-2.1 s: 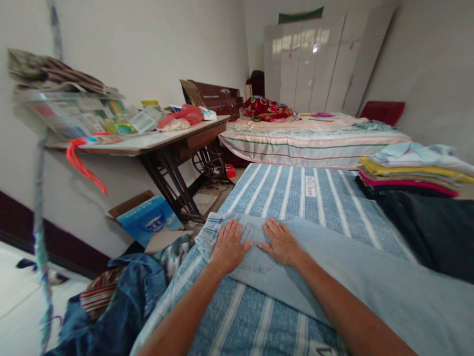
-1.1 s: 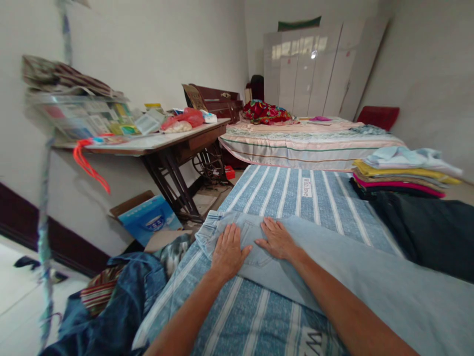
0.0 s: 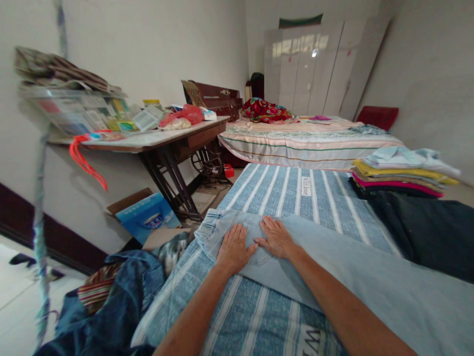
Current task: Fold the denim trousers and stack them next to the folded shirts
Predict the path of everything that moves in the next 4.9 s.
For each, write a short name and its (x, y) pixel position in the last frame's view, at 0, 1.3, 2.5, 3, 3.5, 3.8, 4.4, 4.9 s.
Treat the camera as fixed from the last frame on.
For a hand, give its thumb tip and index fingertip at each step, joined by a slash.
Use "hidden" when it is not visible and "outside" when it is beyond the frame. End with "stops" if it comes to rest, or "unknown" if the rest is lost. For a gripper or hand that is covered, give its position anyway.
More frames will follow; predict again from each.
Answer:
left hand: (254, 244)/(246, 229) (253, 244)/(246, 229) (244, 270)/(239, 247) (208, 261)/(203, 256) (219, 245)/(210, 256) (218, 245)/(208, 254) (223, 251)/(217, 253) (236, 268)/(234, 262)
right hand: (255, 239)/(261, 223) (253, 239)/(257, 227) (253, 254)/(258, 234) (254, 255)/(259, 235) unknown

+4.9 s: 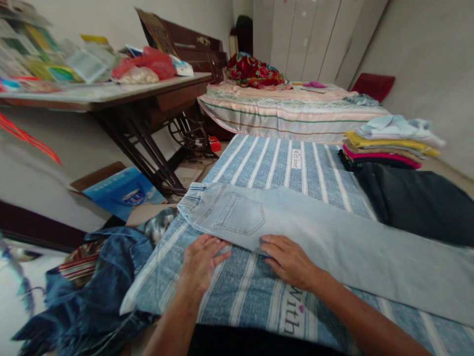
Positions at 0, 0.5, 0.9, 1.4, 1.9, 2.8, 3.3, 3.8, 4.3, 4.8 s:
light blue denim trousers: (315, 236) (313, 234) (313, 233) (313, 233) (314, 233) (312, 233) (310, 232) (307, 233) (306, 232) (303, 230)
left hand: (222, 241)/(219, 235) (248, 245)/(248, 240) (261, 245)/(261, 244) (255, 253)/(255, 251) (259, 243)/(269, 245) (274, 247)/(277, 247) (287, 259)/(283, 256) (311, 262)/(309, 258) (328, 263)/(328, 260) (329, 270)/(334, 269)
right hand: (269, 259)/(260, 252) (268, 252)/(261, 250) (268, 237)/(263, 233) (259, 210)/(260, 199) (259, 210)/(260, 199) (270, 205)/(270, 198) (274, 204)/(275, 196) (279, 206)/(280, 197) (279, 205)/(279, 197) (289, 210)/(285, 202)

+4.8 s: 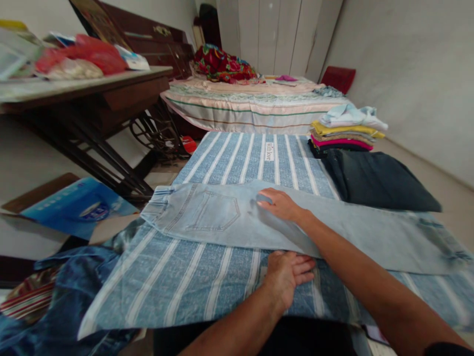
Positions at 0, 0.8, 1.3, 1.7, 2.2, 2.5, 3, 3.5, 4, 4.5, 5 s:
light blue denim trousers: (280, 221) (277, 214) (275, 214) (273, 214) (273, 211) (274, 210) (271, 207) (272, 207) (272, 206) (276, 204) (277, 210)
left hand: (297, 253)/(302, 251) (297, 250)/(302, 254) (310, 254)/(317, 270) (304, 202)/(306, 194) (303, 191)/(304, 191) (302, 188)/(302, 189) (316, 192)/(312, 192) (318, 188)/(315, 190) (323, 189)/(320, 192) (338, 210)/(342, 204) (328, 224)/(329, 210)
right hand: (260, 203)/(256, 196) (334, 260)/(322, 257) (321, 253)/(311, 252) (319, 252)/(308, 247) (319, 253)/(307, 244) (320, 251)/(308, 240) (317, 249)/(308, 244) (316, 249)/(307, 242) (315, 249)/(308, 242) (321, 249)/(311, 246) (322, 259)/(311, 251)

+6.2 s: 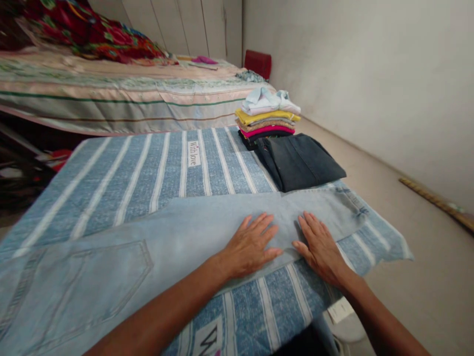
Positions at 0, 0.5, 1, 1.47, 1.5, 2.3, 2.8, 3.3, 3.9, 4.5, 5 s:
light blue denim trousers: (201, 243) (201, 243) (201, 243) (201, 243) (201, 243) (201, 243) (201, 243) (201, 243) (201, 243) (210, 259) (212, 259)
right hand: (295, 240)/(297, 219) (288, 223)/(292, 207) (278, 232)/(281, 210) (276, 242)/(277, 217) (276, 243)/(277, 217) (223, 291)/(223, 252) (201, 301)/(204, 259) (186, 305)/(198, 255) (167, 283)/(177, 251) (152, 228)/(153, 232) (154, 223)/(156, 225)

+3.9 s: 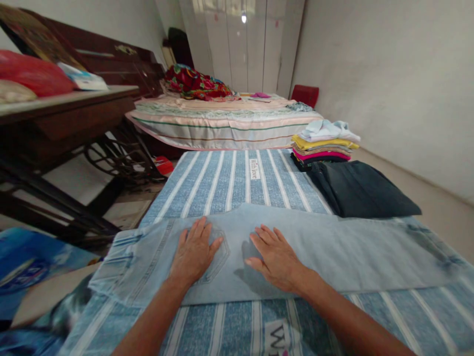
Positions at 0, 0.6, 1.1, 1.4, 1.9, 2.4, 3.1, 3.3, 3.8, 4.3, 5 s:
light blue denim trousers: (273, 249) (270, 255) (271, 256) (270, 256) (271, 253) (264, 248) (266, 251) stops
left hand: (217, 239)/(212, 227) (218, 242)/(211, 229) (218, 243)/(212, 231) (218, 243)/(211, 231) (218, 243)/(211, 229) (217, 240)/(211, 225) (215, 239)/(209, 227) (227, 232)/(223, 222) (242, 206)/(240, 208) (241, 209)/(241, 204) (243, 207)/(242, 195)
right hand: (249, 261)/(250, 239) (229, 217)/(228, 221) (230, 214)/(230, 217) (220, 218)/(222, 219) (215, 219)/(218, 218) (215, 229)/(222, 210) (249, 208)/(252, 208) (249, 209)/(250, 209) (249, 210)/(249, 208) (246, 212)/(246, 212) (246, 203)/(243, 206)

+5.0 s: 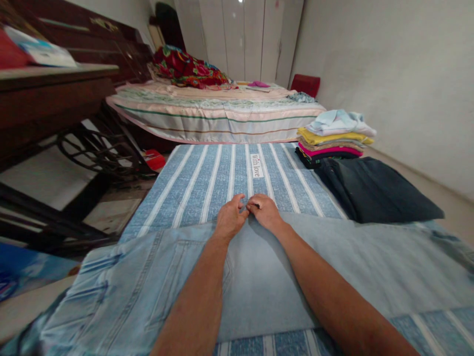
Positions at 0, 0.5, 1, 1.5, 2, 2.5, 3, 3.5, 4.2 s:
light blue denim trousers: (274, 267) (272, 265) (274, 263) (275, 254) stops
left hand: (247, 211)/(245, 197) (245, 209)/(243, 194) (244, 209)/(245, 203) (248, 203)/(241, 197) (254, 199)/(243, 191) (285, 216)/(269, 200) (284, 218)/(268, 202) (282, 218)/(266, 201) (284, 222)/(273, 206)
right hand: (249, 206)/(246, 210) (249, 207)/(247, 208) (250, 210)/(247, 208) (247, 237)/(255, 211) (266, 254)/(275, 220) (310, 245)/(317, 222) (328, 246)/(334, 222) (349, 243)/(355, 223) (377, 242)/(381, 225)

